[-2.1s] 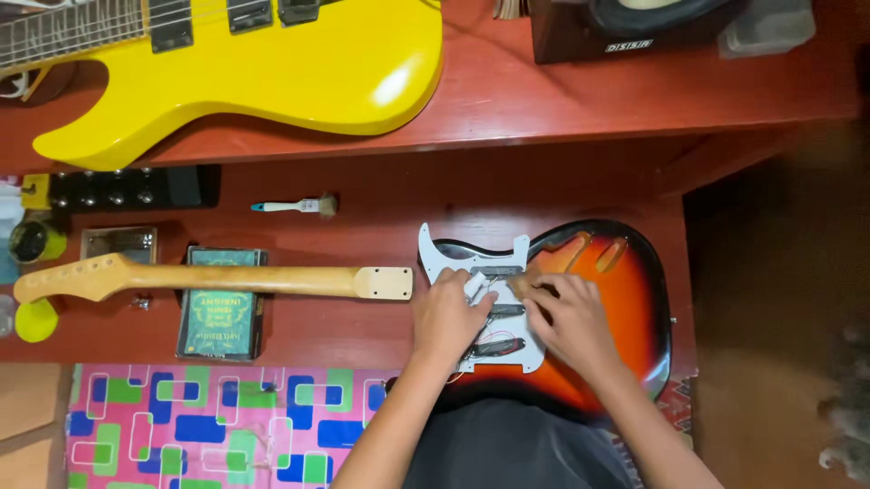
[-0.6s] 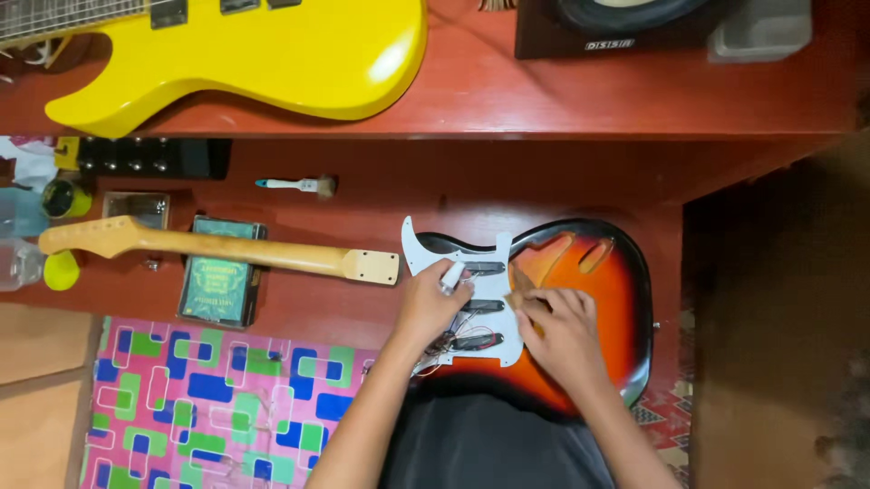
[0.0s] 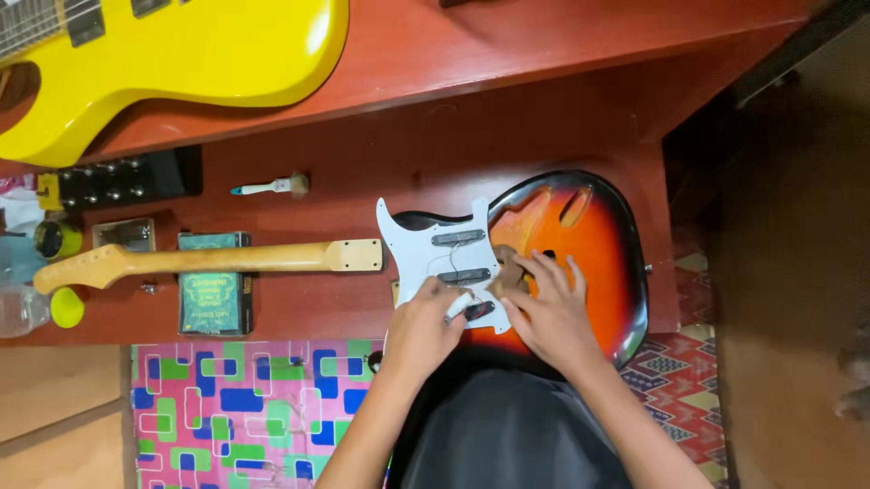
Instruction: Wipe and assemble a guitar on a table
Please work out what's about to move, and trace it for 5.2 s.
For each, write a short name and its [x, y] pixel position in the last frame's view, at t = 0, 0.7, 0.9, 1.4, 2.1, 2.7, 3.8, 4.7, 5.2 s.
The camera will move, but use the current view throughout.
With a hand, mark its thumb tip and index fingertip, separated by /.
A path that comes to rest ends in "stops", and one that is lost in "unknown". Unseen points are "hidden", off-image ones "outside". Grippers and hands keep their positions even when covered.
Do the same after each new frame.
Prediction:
white pickguard with pickups: [442, 265] [439, 270] [441, 270] [440, 280] [424, 288] [410, 293] [420, 304] [434, 304] [426, 310]
brown wiping cloth: [508, 272] [504, 288] [518, 301] [506, 318] [461, 339] [391, 383] [385, 218] [380, 217] [388, 241]
small clear spray bottle: [459, 304] [458, 304] [462, 306] [396, 348] [403, 324] [356, 332] [382, 351] [380, 350] [376, 354]
left hand: [458, 318]/[470, 299] [461, 314]/[460, 309] [465, 314]/[459, 311] [414, 365]/[406, 320] [416, 330]/[406, 328] [368, 337]/[373, 325] [397, 355]/[403, 349] [399, 351]/[400, 342] [393, 353]/[395, 342]
right hand: [502, 301]/[507, 299] [498, 314]/[499, 309] [516, 341]/[502, 313] [477, 347]/[481, 327] [434, 350]/[439, 343] [423, 382]/[413, 370] [383, 250]/[390, 241] [390, 239]/[395, 232] [409, 278]/[412, 272]

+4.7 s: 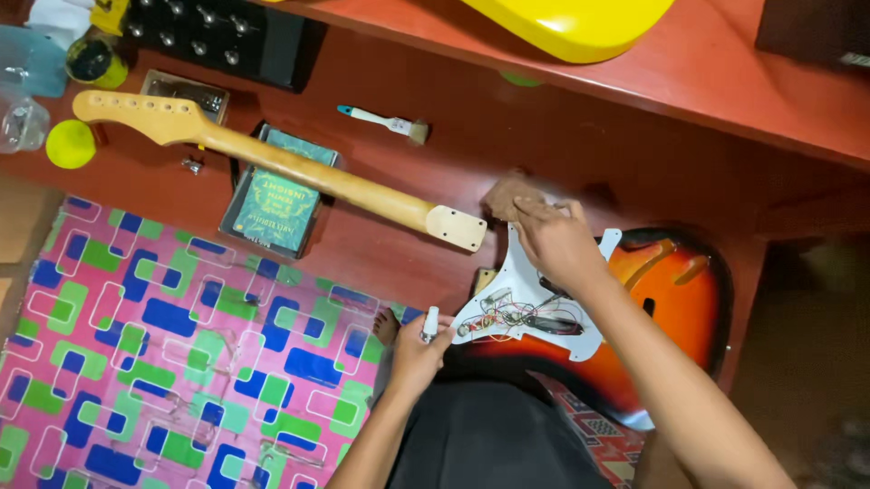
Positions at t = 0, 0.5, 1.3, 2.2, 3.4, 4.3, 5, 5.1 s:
white pickguard with pickups: [530, 302] [524, 305] [531, 301] [534, 305] [550, 288] [548, 288] [541, 280] [539, 279]
brown wiping cloth: [511, 197] [512, 224] [523, 201] [515, 205] [672, 190] [611, 264] [571, 305] [568, 305]
right hand: [515, 223]/[515, 218] [521, 268]/[518, 263] [513, 220]/[511, 215] [512, 234]/[512, 224] [677, 216]/[663, 206] [596, 302]/[596, 301] [565, 320]/[563, 329] [559, 325]/[559, 332]

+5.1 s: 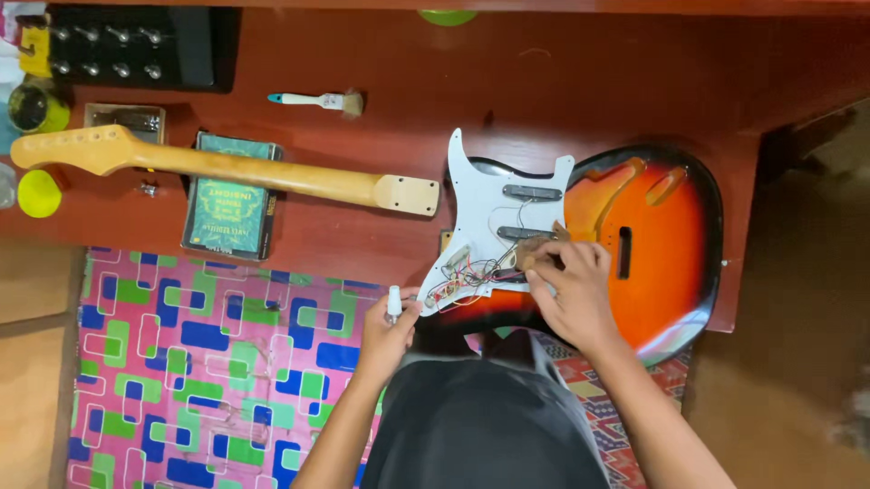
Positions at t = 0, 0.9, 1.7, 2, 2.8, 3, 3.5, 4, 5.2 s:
white pickguard with pickups: [495, 228] [504, 227] [515, 222] [513, 221] [522, 219] [506, 240] [510, 245] [516, 228] [516, 228]
brown wiping cloth: [536, 250] [577, 285] [511, 300] [436, 308] [437, 241] [455, 189] [447, 154] [327, 221] hidden
small clear spray bottle: [394, 304] [419, 305] [482, 262] [475, 262] [438, 278] [432, 276] [432, 273] [346, 280] [79, 197]
left hand: [419, 308]/[418, 295] [428, 305]/[437, 273] [487, 276]/[479, 276] [477, 282]/[476, 279] [449, 285]/[444, 289] [451, 277]/[453, 272] [446, 277]/[448, 268] [324, 233]/[340, 212] [92, 223]/[98, 216]
right hand: [528, 273]/[532, 279] [543, 302]/[545, 299] [474, 306]/[479, 307] [405, 328]/[412, 324] [454, 268]/[463, 265] [473, 197]/[462, 181] [473, 173]/[476, 170] [339, 222]/[339, 243] [309, 337]/[317, 325]

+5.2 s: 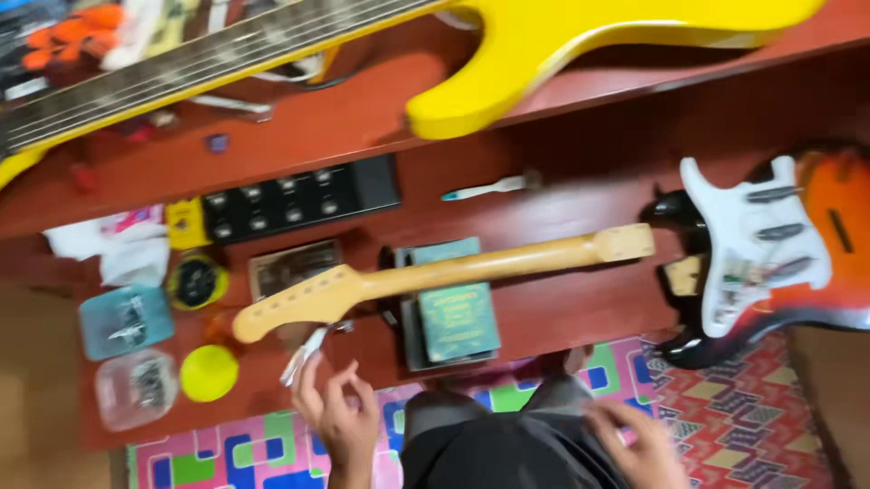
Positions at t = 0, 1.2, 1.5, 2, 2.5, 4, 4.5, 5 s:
white pickguard with pickups: [754, 244] [674, 173] [677, 151] [683, 127] stops
sunburst guitar body: [802, 251] [802, 251] [802, 251] [802, 251] [802, 251] outside outside [777, 274]
wooden guitar neck: [446, 273] [446, 273] [446, 273] [447, 271] [430, 293] stops
brown wiping cloth: hidden hidden [522, 166] hidden hidden [635, 111] stops
small clear spray bottle: [303, 356] [322, 370] stops
left hand: [349, 375]/[354, 366] [585, 177]/[591, 169] [519, 188]/[508, 173] [563, 270]/[525, 231] [507, 304]/[504, 269] [798, 343]/[859, 287] outside/[857, 326] [713, 291]/[698, 329]
right hand: [588, 420]/[582, 405] [715, 193]/[704, 186] [688, 173]/[687, 174] [710, 169]/[723, 161] [591, 296]/[569, 258] outside outside [668, 237]/[639, 217]

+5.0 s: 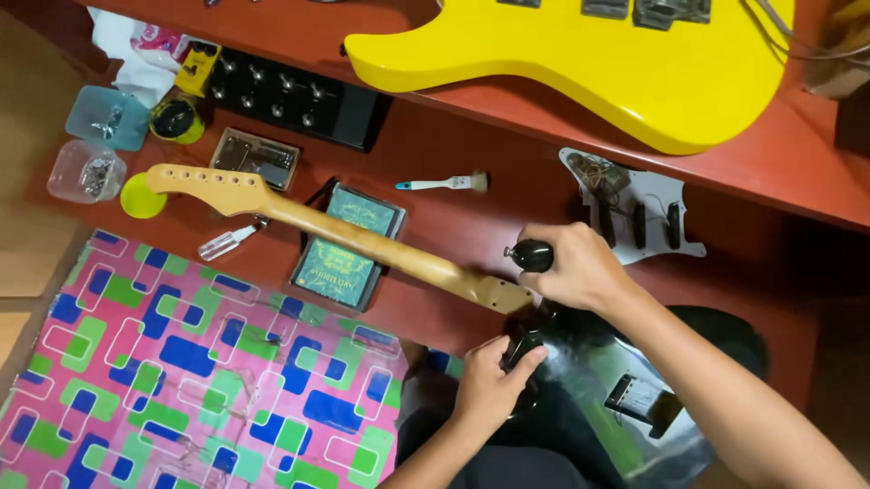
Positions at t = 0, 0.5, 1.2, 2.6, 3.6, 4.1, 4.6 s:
sunburst guitar body: [636, 387] [629, 349] [616, 347] [614, 334] [619, 340] [616, 334] [612, 337]
wooden guitar neck: [343, 234] [343, 234] [325, 231] [324, 234] [322, 236] [325, 220] [322, 221]
teal book: [348, 249] [348, 249] [348, 249] [348, 249] [348, 249] [348, 249] [420, 275]
left hand: [544, 348]/[515, 373] [541, 302]/[528, 327] [471, 291]/[466, 303] [464, 281]/[479, 284] [465, 283]/[485, 285] [428, 289]/[422, 299] [426, 296]/[377, 266]
right hand: [528, 278]/[522, 254] [518, 237]/[511, 234] [494, 245]/[494, 240] [493, 318]/[506, 280] [487, 327]/[490, 281] [488, 315]/[497, 277] [488, 315]/[500, 278]

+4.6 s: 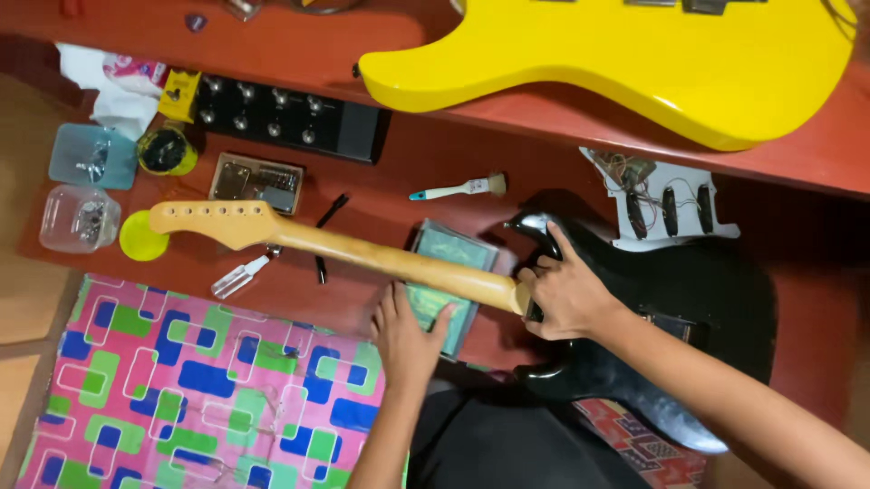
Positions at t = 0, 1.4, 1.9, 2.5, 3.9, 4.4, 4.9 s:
sunburst guitar body: [646, 326] [626, 339] [625, 337] [659, 330] [625, 330] [485, 301] hidden
wooden guitar neck: [340, 247] [338, 242] [334, 249] [336, 247] [360, 241] [345, 241] [345, 241]
small clear spray bottle: [239, 277] [239, 277] [239, 277] [239, 277] [239, 277] [250, 262] [239, 266]
left hand: [455, 309]/[399, 283] [515, 320]/[525, 277] [516, 323]/[530, 280] [458, 346]/[408, 305] [417, 351]/[403, 301] [236, 286]/[239, 294] [103, 262]/[101, 272]
right hand: [523, 323]/[530, 283] [738, 330]/[767, 325] [732, 331]/[766, 321] [508, 320]/[513, 270] [506, 331]/[509, 258] [248, 309]/[252, 284] [246, 290]/[243, 248]

